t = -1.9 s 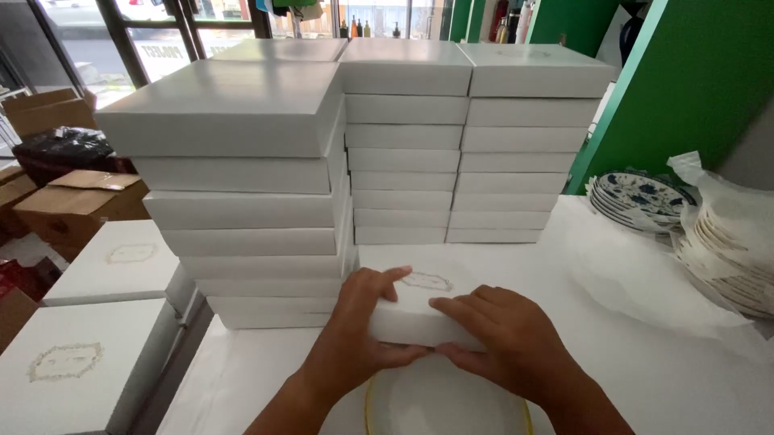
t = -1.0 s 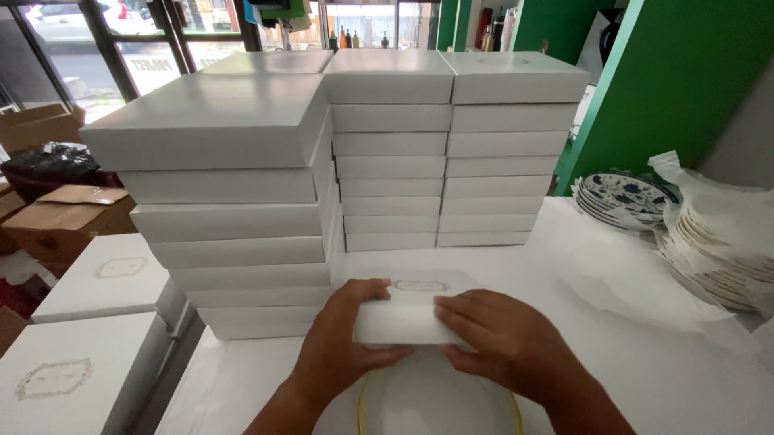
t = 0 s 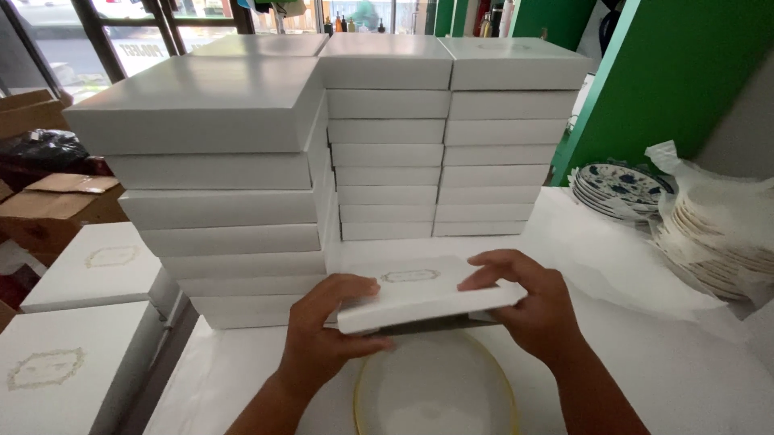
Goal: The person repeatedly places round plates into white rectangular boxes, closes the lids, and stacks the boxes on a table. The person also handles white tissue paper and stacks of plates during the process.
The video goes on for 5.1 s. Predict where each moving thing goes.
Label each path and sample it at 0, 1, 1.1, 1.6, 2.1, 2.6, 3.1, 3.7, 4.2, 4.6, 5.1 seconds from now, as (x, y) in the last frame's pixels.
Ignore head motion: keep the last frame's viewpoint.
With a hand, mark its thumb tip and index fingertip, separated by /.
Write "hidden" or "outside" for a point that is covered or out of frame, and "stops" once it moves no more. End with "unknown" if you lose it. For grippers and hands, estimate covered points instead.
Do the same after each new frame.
white box with gold emblem: (417, 292) (418, 285) (415, 283) (423, 285) (435, 295) (443, 286) (435, 288) (430, 276) (434, 274) (458, 286) (455, 285)
yellow-rimmed white plate: (435, 389) (435, 389) (435, 389) (435, 389) (435, 389) (435, 389) (435, 389) (441, 400) (506, 408) (552, 393) (552, 389)
left hand: (396, 344)/(374, 292) (365, 290)/(380, 294) (357, 287)/(372, 292) (348, 285)/(373, 278) (392, 316)/(362, 278) (348, 288)/(361, 270) (371, 346)/(391, 336) (376, 328)/(417, 291) (394, 341)/(428, 292) (417, 378)/(460, 320) (428, 376)/(423, 382)
right hand: (488, 305)/(472, 266) (462, 303)/(493, 242) (460, 298)/(493, 237) (519, 278)/(495, 242) (503, 280)/(505, 285) (525, 263)/(516, 258) (518, 270)/(500, 268) (514, 404)/(491, 400) outside/(566, 418) outside/(601, 423) outside

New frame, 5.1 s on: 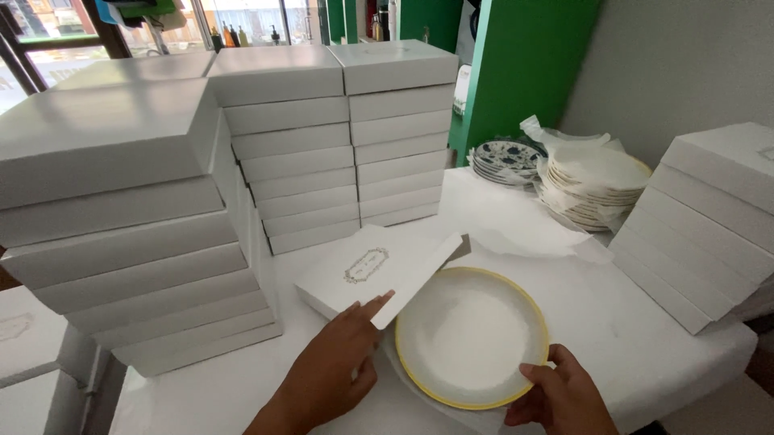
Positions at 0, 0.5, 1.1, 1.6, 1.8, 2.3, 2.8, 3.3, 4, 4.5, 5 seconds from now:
white box with gold emblem: (377, 272) (378, 273) (394, 285) (393, 294) (393, 298) (406, 304) (406, 309) (403, 310) (391, 334) (362, 302) (357, 301)
yellow-rimmed white plate: (472, 338) (478, 332) (475, 331) (477, 339) (485, 337) (504, 328) (512, 320) (463, 335) (398, 354) (355, 280) (356, 284)
left hand: (369, 358)/(364, 365) (367, 355)/(392, 310) (410, 406)/(423, 378) (373, 340)/(393, 312) (371, 343)/(403, 324) (340, 305)/(322, 272) (352, 314)/(319, 288) (365, 330)/(347, 301) (331, 329)/(368, 358) (307, 359)/(245, 271) (299, 328)/(283, 296)
right hand: (524, 364)/(525, 364) (529, 360)/(526, 354) (497, 342)/(501, 344) (487, 346)/(493, 350) (492, 343)/(488, 344) (508, 341)/(502, 327) (493, 340)/(474, 302) (475, 335)/(456, 329) (396, 281)/(387, 229) (390, 314)/(417, 270) (406, 299)/(428, 239)

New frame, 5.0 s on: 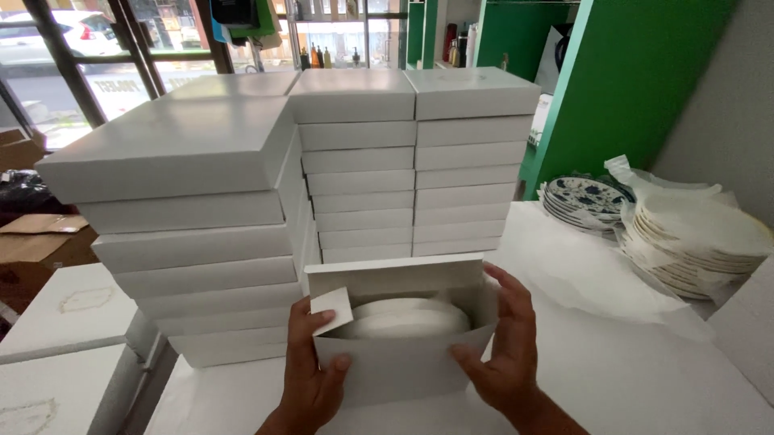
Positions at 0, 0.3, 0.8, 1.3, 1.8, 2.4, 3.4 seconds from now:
white box with gold emblem: (403, 336) (400, 336) (401, 341) (403, 345) (404, 345) (404, 344) (390, 350)
left hand: (341, 354)/(330, 316) (325, 336)/(330, 321) (317, 344)/(293, 316) (309, 337)/(335, 329) (332, 338)/(325, 333) (347, 349)/(333, 345) (365, 355)/(355, 350)
right hand: (457, 343)/(489, 281) (470, 338)/(474, 302) (490, 339)/(495, 309) (497, 318)/(496, 310) (498, 318)/(490, 312) (476, 315)/(477, 308) (424, 345)/(411, 343)

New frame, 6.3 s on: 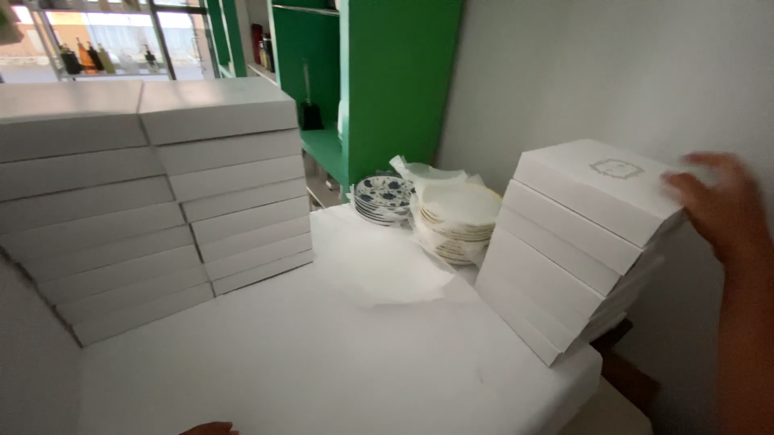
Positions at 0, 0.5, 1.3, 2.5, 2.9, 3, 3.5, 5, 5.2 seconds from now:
yellow-rimmed white plate: (460, 203) (473, 203) (444, 190) (414, 146) (262, 399) (262, 409) outside outside outside
crumpled white tissue scrap: (411, 170) (411, 170) (421, 159) (396, 179) (389, 184) stops
right hand: (674, 172)/(691, 158) (438, 209)/(441, 211) (443, 200)/(450, 206) (419, 161)/(435, 172) unknown

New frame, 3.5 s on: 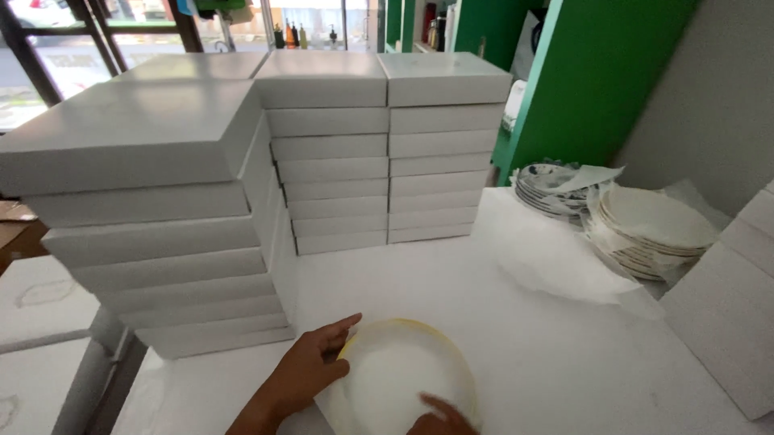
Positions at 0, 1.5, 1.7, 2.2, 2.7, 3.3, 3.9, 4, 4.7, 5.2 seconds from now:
yellow-rimmed white plate: (405, 379) (400, 386) (401, 387) (396, 392) (401, 384) (376, 356) (448, 340) (511, 317) (559, 372) (565, 376)
white tissue paper sheet: hidden hidden hidden hidden hidden hidden outside outside (408, 408) (405, 393)
left hand: (344, 368)/(361, 315) (356, 349)/(365, 341) (347, 364)/(335, 367) (332, 384)/(312, 381) (348, 363)/(336, 352) (319, 333)/(313, 359) (338, 353)/(353, 353) (360, 348)/(357, 326) (349, 337)/(351, 342) (350, 331)/(357, 338)
right hand: (423, 428)/outside (527, 254)/(526, 254) (467, 285)/(482, 282) (398, 350)/(407, 337) (413, 314)/(426, 325) (414, 423)/(434, 283) (521, 322)/(517, 314) (574, 323)/(567, 299) (615, 376)/(604, 368) (470, 349)/(471, 325)

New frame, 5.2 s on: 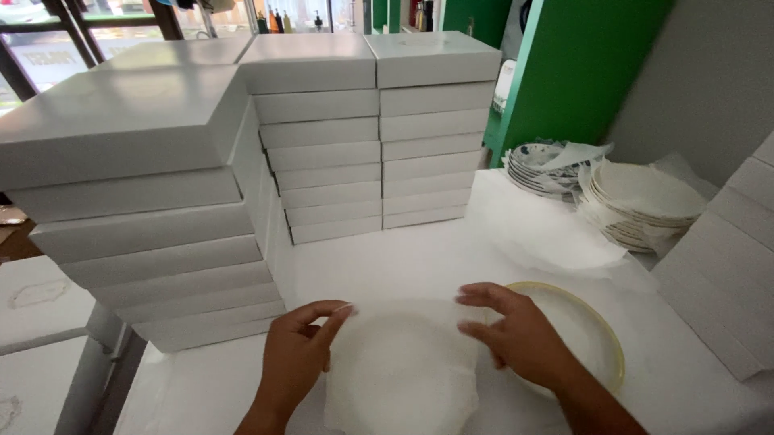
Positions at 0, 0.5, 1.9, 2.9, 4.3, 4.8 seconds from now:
yellow-rimmed white plate: (562, 341) (562, 341) (562, 341) (546, 313) (400, 380) (399, 384)
white tissue paper sheet: (402, 362) (403, 344) (410, 377) (402, 381) hidden hidden
left hand: (348, 311)/(354, 317) (331, 387)/(342, 390) (388, 433)/(373, 343) (324, 402)/(329, 424) (326, 399)/(334, 414) (330, 405)/(324, 424)
right hand: (466, 323)/(466, 300) (486, 381)/(484, 380) (481, 362)/(484, 302) (604, 326)/(591, 326) (460, 348)/(466, 327) (464, 362)/(458, 395)

